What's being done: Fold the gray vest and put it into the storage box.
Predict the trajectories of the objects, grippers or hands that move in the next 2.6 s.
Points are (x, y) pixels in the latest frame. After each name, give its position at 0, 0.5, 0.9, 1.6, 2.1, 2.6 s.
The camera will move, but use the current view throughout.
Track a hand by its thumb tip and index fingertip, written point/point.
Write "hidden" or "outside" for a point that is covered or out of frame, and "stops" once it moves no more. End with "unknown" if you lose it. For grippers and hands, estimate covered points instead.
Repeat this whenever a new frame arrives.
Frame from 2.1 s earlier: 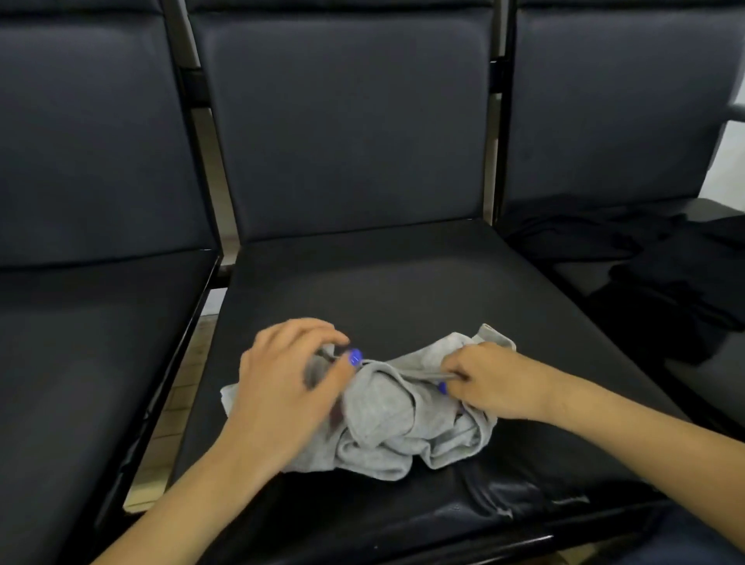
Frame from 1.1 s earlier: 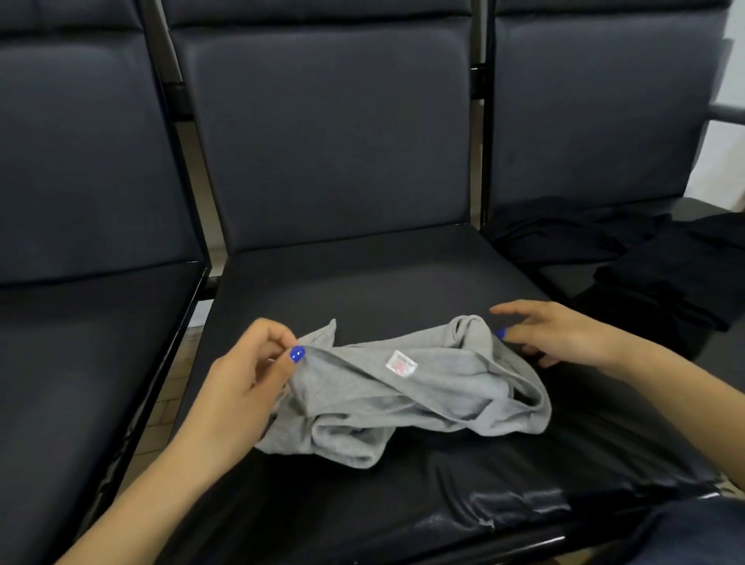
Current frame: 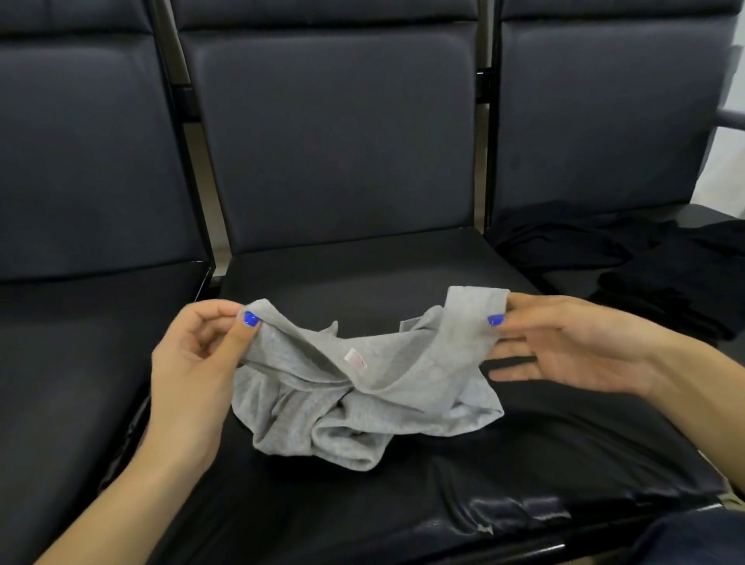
gray vest: (370, 394) (370, 398) (366, 392) (374, 373) (381, 389) (369, 392)
left hand: (256, 314)/(252, 310) (275, 332)/(270, 333) (288, 350)/(279, 323) (383, 404)/(395, 391) (371, 414)/(406, 386) (360, 400)/(393, 377)
right hand: (478, 337)/(452, 316) (462, 380)/(479, 371) (448, 378)/(459, 381) (392, 398)/(397, 389) (410, 346)/(400, 348) (395, 396)/(377, 381)

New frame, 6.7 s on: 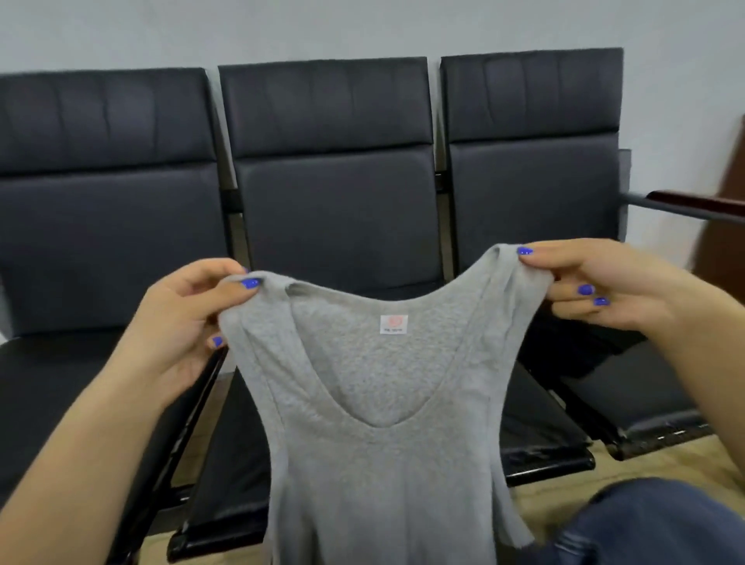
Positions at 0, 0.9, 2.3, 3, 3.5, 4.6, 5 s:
gray vest: (384, 478) (388, 464) (383, 422) (375, 380) (380, 414) stops
left hand: (255, 282)/(254, 286) (291, 358)/(291, 360) (352, 353)/(342, 328) (361, 307)/(356, 290) (367, 429)/(350, 401) (337, 421)/(328, 406) (324, 428)/(326, 403)
right hand: (514, 266)/(496, 265) (420, 327)/(410, 331) (388, 345)/(399, 322) (369, 304)/(381, 289) (357, 362)/(364, 354) (449, 372)/(451, 376) (439, 361)/(453, 347)

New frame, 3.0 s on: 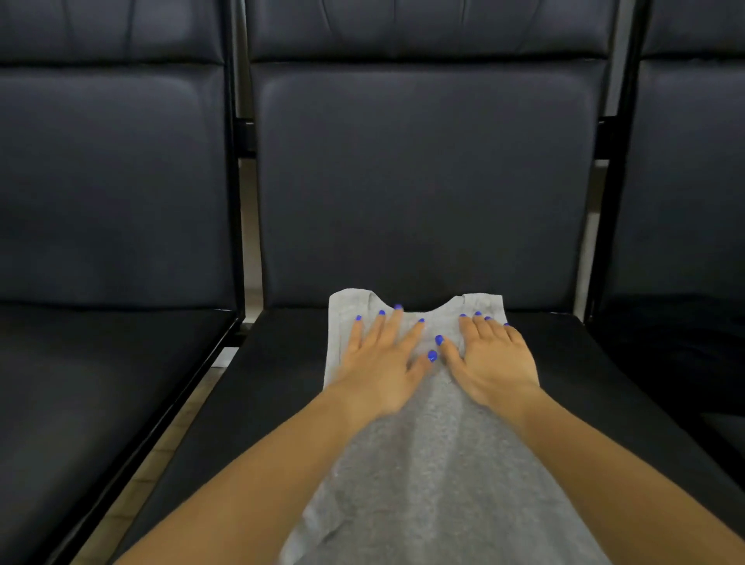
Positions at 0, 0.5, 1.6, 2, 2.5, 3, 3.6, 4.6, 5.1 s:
gray vest: (431, 466) outside outside outside outside outside (435, 540) (442, 494) outside
left hand: (430, 350)/(422, 313) outside outside outside outside outside/(244, 559) (333, 413)/(321, 406) (370, 272)/(365, 263) (318, 446)/(306, 303)
right hand: (440, 339)/(463, 313) (417, 545)/(431, 495) outside outside/(639, 508) outside/(621, 504) outside/(690, 507) (509, 439)/(514, 393) (530, 294)/(526, 281) outside/(710, 448)

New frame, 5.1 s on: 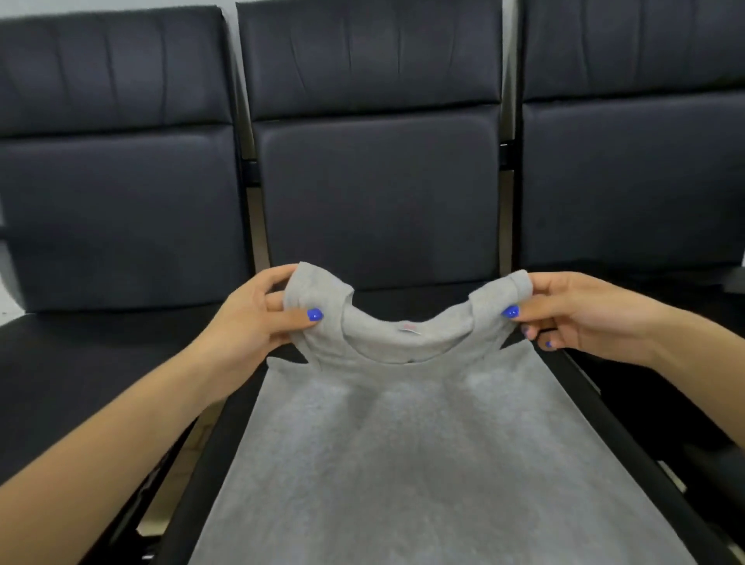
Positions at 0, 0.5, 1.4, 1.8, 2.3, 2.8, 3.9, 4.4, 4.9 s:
gray vest: (419, 448) (434, 534) (419, 514) (416, 494) (413, 497) (411, 471) (385, 407) (391, 430) (402, 431)
left hand: (329, 313)/(316, 269) outside/(302, 514) (278, 386)/(268, 358) (271, 402)/(263, 398) (262, 387)/(269, 389) (209, 346)/(220, 337) (167, 377)/(209, 352) (216, 490)/(233, 461) (282, 440)/(299, 435)
right hand: (502, 321)/(485, 309) (578, 553)/(552, 537) (503, 393)/(492, 374) (531, 396)/(531, 389) (540, 378)/(568, 401) (589, 337)/(568, 340) (551, 330)/(541, 319) (575, 429)/(561, 422) (550, 407)/(553, 386)

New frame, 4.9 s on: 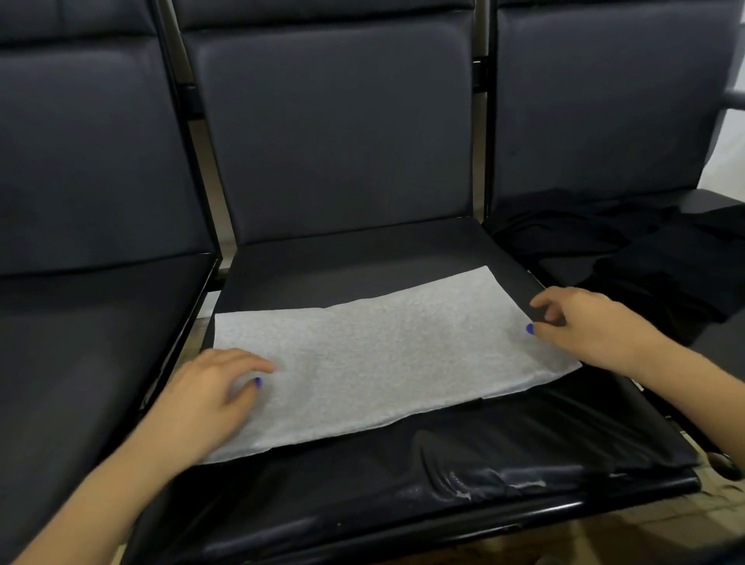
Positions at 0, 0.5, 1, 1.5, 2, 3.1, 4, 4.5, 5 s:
gray vest: (384, 363) (380, 356) (464, 379) (462, 380) (381, 387) (374, 389) (448, 420) (569, 456) (669, 374)
left hand: (263, 384)/(280, 378) (356, 404)/(355, 372) (353, 438)/(368, 384) (292, 446)/(311, 386) (283, 340)/(293, 316) (303, 358)/(283, 383) (382, 385)/(369, 329) (501, 332)/(520, 267) (526, 301)/(530, 215)
right hand: (525, 328)/(527, 309) (495, 332)/(501, 336) (601, 328)/(597, 333) (626, 332)/(585, 326) (392, 334)/(393, 318) (342, 434)/(338, 431) (464, 457)/(418, 431) outside outside/(677, 291)

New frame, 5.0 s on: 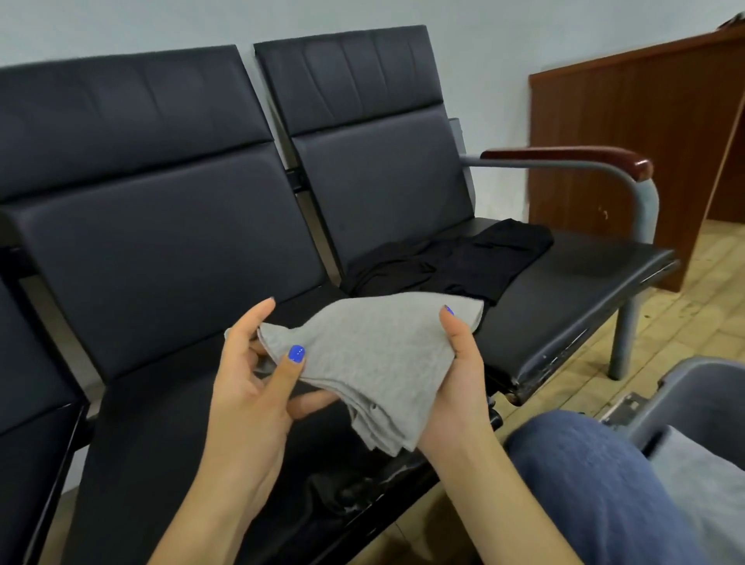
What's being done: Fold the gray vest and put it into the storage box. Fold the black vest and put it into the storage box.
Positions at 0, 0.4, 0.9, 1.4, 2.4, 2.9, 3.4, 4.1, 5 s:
gray vest: (378, 355) (633, 317) outside outside hidden hidden hidden hidden hidden
black vest: (454, 264) (454, 264) (454, 264) (454, 264) (454, 264) (442, 277) (397, 336) (373, 376) (249, 423)
left hand: (302, 343)/(280, 295) (423, 360)/(434, 336) (519, 459)/(524, 459) (521, 453)/(524, 452) (255, 475)/(281, 440) (267, 465)/(270, 461) (263, 480)/(274, 465) (263, 475)/(269, 468) (144, 477)/(157, 486)
right hand: (436, 307)/(386, 307) (676, 291)/(636, 273) outside outside (402, 316)/(411, 288) (423, 301)/(422, 304) (371, 315)/(375, 306) (355, 339)/(357, 335) (222, 348)/(213, 348)

